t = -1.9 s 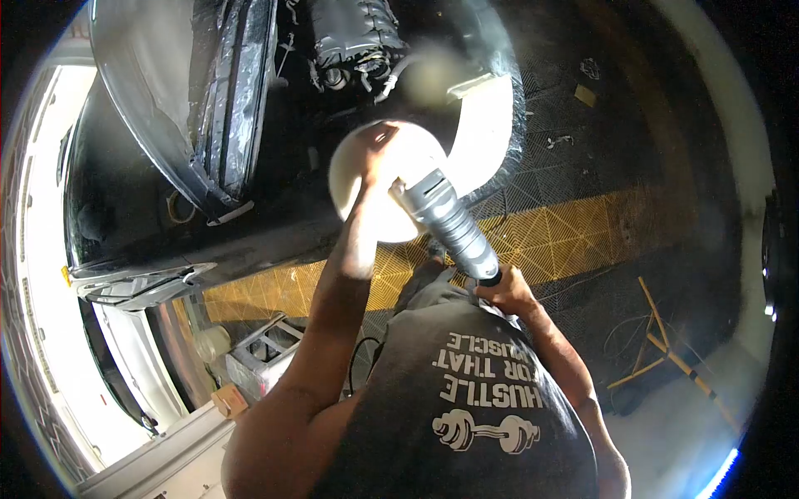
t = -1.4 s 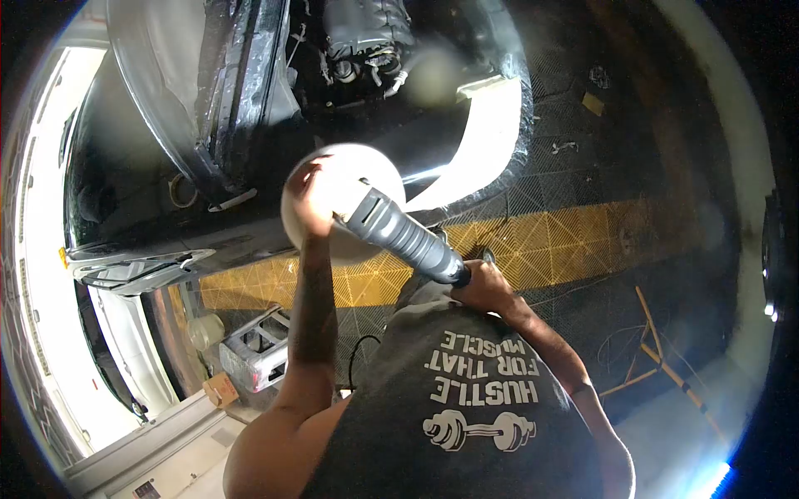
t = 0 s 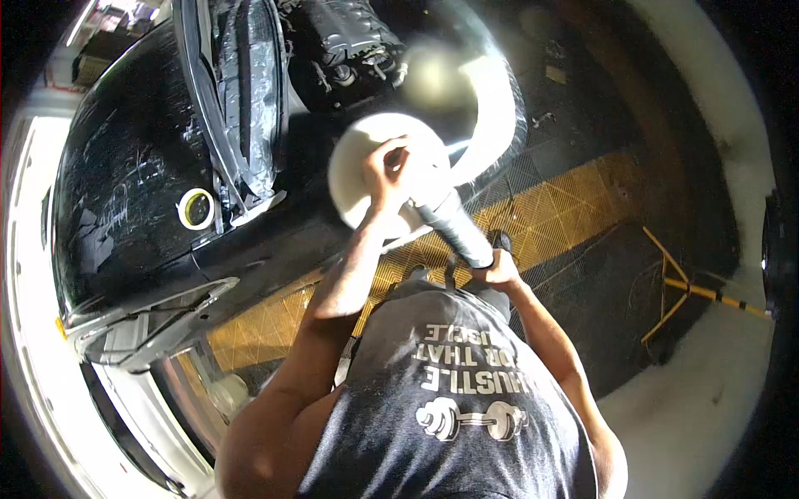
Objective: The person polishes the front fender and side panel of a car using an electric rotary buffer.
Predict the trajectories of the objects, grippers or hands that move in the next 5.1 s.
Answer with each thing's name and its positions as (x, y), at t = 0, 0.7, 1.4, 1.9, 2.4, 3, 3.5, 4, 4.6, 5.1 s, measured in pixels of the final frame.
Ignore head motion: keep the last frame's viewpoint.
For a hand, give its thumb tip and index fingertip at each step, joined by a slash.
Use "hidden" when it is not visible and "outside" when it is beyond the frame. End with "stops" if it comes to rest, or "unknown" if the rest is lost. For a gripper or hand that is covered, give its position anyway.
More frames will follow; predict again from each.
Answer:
electric rotary buffer with white wool pad: (427, 197) (409, 220) (409, 209) (504, 270) (548, 325) (603, 335) (568, 290) (569, 271) (566, 268) (554, 270)
left hand: (409, 149)/(409, 142) (402, 185)/(401, 176) (412, 171)/(412, 166) (556, 343)/(563, 336) (581, 407)/(586, 399) (452, 424)/(472, 414) (535, 372)/(540, 338) (544, 349)/(539, 321) (539, 349)/(536, 314) (532, 355)/(529, 325)
right hand: (474, 273)/(481, 264) (444, 295)/(448, 281) (430, 296)/(437, 282) (455, 337)/(462, 311) (478, 360)/(488, 337) (482, 356)/(492, 332) (469, 355)/(479, 319) (473, 344)/(485, 309) (474, 346)/(476, 323) (470, 348)/(478, 314)

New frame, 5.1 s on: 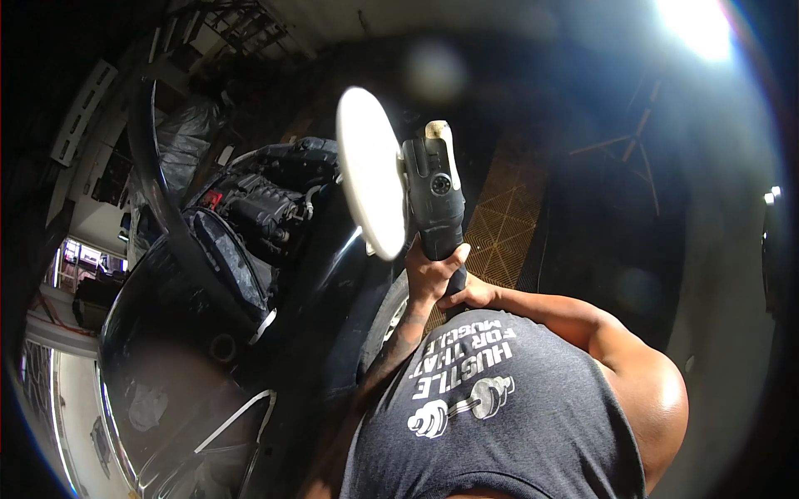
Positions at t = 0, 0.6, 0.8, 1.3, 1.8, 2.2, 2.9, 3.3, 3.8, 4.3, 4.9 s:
electric rotary buffer with white wool pad: (419, 193) (418, 198) (417, 203) (422, 209) (423, 211) (419, 211) (381, 166) (385, 167) (385, 174) (400, 157) (357, 200)
left hand: (466, 248)/(446, 237) (466, 248)/(452, 236) (464, 254)/(451, 236) (448, 259)/(435, 232) (330, 246)/(339, 205) (325, 233)/(349, 202) (257, 239)/(278, 191) (288, 246)/(319, 202) (296, 255)/(312, 219) (442, 264)/(418, 222) (426, 279)/(422, 227)
right hand: (446, 302)/(430, 277) (447, 306)/(433, 282) (446, 308)/(429, 280) (440, 287)/(432, 228) (434, 276)/(427, 241) (429, 279)/(422, 241) (429, 224)/(414, 185) (441, 224)/(425, 193) (438, 236)/(420, 202) (430, 220)/(417, 197) (441, 308)/(446, 289)

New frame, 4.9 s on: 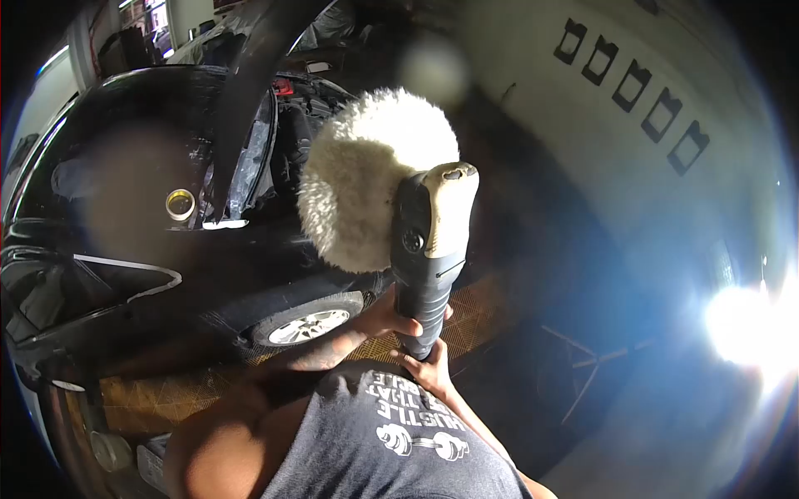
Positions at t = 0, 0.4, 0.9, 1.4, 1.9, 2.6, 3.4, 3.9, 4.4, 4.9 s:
electric rotary buffer with white wool pad: (419, 231) (418, 239) (418, 246) (424, 250) (407, 235) (306, 276) (392, 230) (314, 256) (376, 251) (362, 265)
left hand: (425, 331)/(445, 294) (430, 344)/(448, 305) (426, 350)/(443, 306) (435, 350)/(451, 306) (427, 304)/(426, 290) (328, 309)/(336, 305) (411, 250)/(410, 256) (335, 266)/(350, 265) (399, 271)/(396, 274) (375, 292)/(374, 290)
right hand: (393, 352)/(405, 342) (399, 354)/(405, 342) (394, 362)/(404, 338) (405, 360)/(407, 347) (404, 353)/(410, 347) (332, 357)/(342, 354) (407, 299)/(409, 302) (378, 316)/(376, 306) (396, 317)/(402, 320) (353, 341)/(357, 343)

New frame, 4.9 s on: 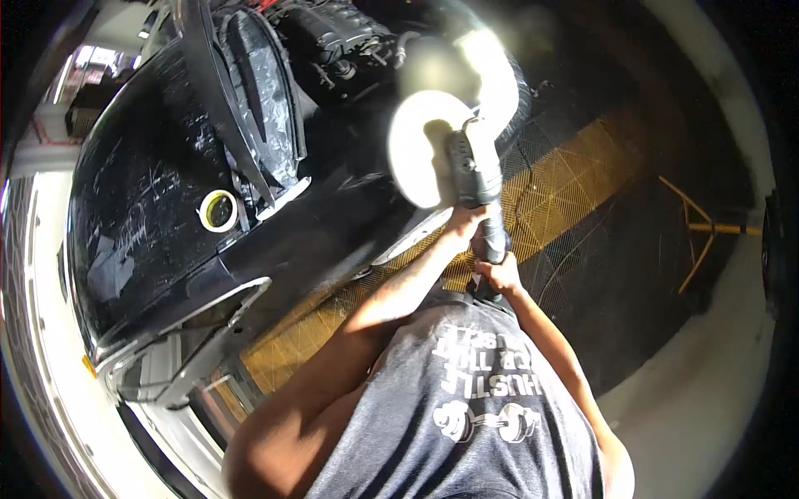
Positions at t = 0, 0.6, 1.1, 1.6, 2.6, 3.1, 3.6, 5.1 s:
electric rotary buffer with white wool pad: (467, 168) (392, 244) (440, 205) (392, 225) (425, 208) (464, 172) (453, 185) (480, 150)
left hand: (494, 209)/(492, 200) (419, 288)/(416, 265) (457, 252)/(457, 239) (426, 269)/(429, 253) (454, 251)/(452, 234) (495, 210)/(490, 199) (485, 225)/(477, 205) (503, 178)/(506, 179)
right hand: (480, 263)/(484, 263) (416, 316)/(423, 304) (437, 297)/(442, 292) (430, 308)/(442, 299) (448, 299)/(459, 295) (475, 264)/(480, 267) (479, 277)/(487, 272) (502, 251)/(507, 252)

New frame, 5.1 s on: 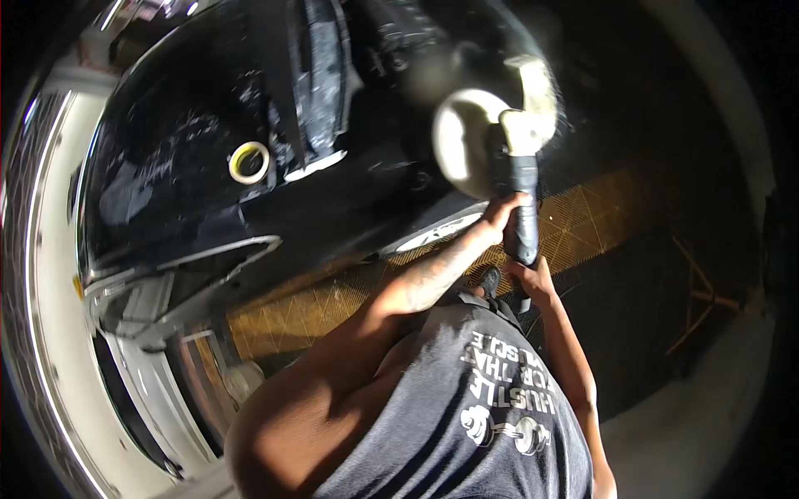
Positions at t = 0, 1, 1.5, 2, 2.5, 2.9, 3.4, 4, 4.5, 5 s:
electric rotary buffer with white wool pad: (509, 165) (294, 259) (334, 244) (368, 229) (359, 223) (363, 207) (356, 205) (340, 206) (361, 205) (367, 206)
left hand: (525, 196)/(527, 198) (310, 290)/(328, 273) (349, 288)/(363, 276) (390, 268)/(401, 250) (386, 287)/(391, 242) (400, 281)/(389, 232) (378, 223)/(402, 231) (351, 225)/(382, 233) (390, 228)/(412, 232) (393, 230)/(412, 233)
right hand: (508, 264)/(513, 266) (367, 324)/(378, 315) (386, 345)/(402, 334) (417, 340)/(432, 337) (409, 331)/(434, 323) (411, 323)/(442, 309) (414, 322)/(435, 318) (407, 317)/(424, 314) (414, 325)/(429, 325) (419, 324)/(435, 324)

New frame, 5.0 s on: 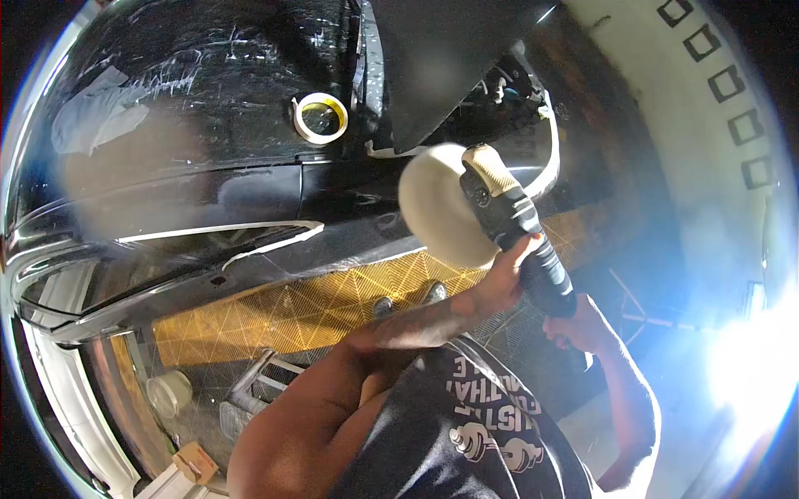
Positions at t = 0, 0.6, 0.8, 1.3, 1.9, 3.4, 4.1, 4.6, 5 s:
electric rotary buffer with white wool pad: (494, 210) (400, 231) (375, 230) (390, 231) (436, 233) (452, 223) (414, 228) (448, 223) (466, 216)
left hand: (534, 238)/(546, 243) (453, 261)/(466, 266) (436, 265)/(444, 257) (448, 278)/(453, 268) (481, 272)/(483, 273) (510, 248)/(516, 247) (487, 269)/(482, 254) (505, 278)/(509, 246) (517, 254)/(523, 254)
right hand: (548, 320)/(553, 321) (483, 346)/(489, 320) (470, 347)/(477, 325) (472, 349)/(481, 330) (501, 343)/(509, 327) (547, 314)/(547, 303) (519, 318)/(518, 300) (538, 319)/(537, 304) (548, 314)/(548, 300)

